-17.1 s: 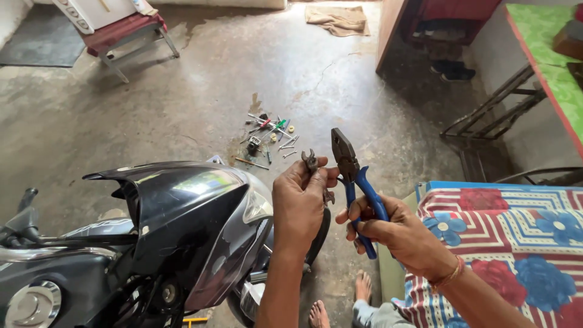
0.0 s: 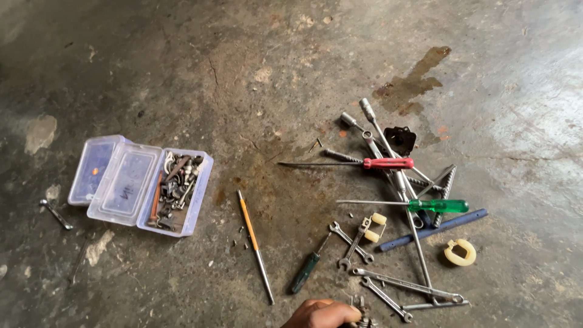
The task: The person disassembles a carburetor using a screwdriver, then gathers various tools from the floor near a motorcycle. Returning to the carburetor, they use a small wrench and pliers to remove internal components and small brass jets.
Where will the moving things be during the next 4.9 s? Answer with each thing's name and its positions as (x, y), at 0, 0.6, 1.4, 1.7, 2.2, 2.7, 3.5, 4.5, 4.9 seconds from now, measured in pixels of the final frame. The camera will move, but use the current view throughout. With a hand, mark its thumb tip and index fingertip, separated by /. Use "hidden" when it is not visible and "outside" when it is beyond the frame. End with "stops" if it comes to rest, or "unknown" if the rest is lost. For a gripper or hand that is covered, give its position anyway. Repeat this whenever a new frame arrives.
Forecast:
metal carburetor body: (359, 315) (301, 309) (286, 257) (291, 249) (298, 252) (301, 254) (300, 254) (296, 239) (294, 193)
green-handled screwdriver: (414, 205) (414, 205) (402, 209) (406, 197) (427, 250) (423, 250) (421, 255) (411, 231) (378, 181)
left hand: (345, 306)/(348, 294) outside/(295, 265) (296, 292)/(266, 224) (297, 283)/(270, 221) (299, 283)/(279, 223) (304, 289)/(281, 226) (303, 288)/(282, 226) (298, 272)/(276, 212) (304, 217)/(274, 168)

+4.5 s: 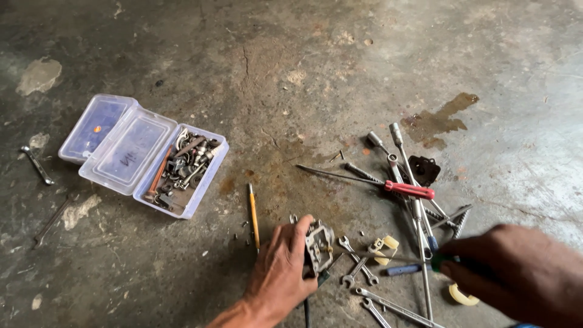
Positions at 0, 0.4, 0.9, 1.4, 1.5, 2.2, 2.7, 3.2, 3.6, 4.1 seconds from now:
metal carburetor body: (318, 248) (326, 201) (325, 198) (327, 201) stops
green-handled screwdriver: (430, 262) (411, 205) (409, 199) (412, 203) (413, 201) (412, 204) (414, 207) (413, 208) (414, 209) (431, 191)
left hand: (313, 282)/(305, 216) (328, 227)/(313, 173) (329, 224)/(312, 171) (328, 227)/(315, 174) (328, 227)/(314, 174) (327, 229)/(316, 175) (327, 230)/(317, 177) stops
right hand: (446, 267)/(440, 265) (423, 222)/(411, 198) (430, 214)/(425, 201) (429, 212)/(415, 195) (420, 213)/(401, 187) (430, 214)/(430, 201) (431, 221)/(432, 205) (429, 222)/(417, 201) (436, 226)/(418, 202) (443, 202)/(436, 184)

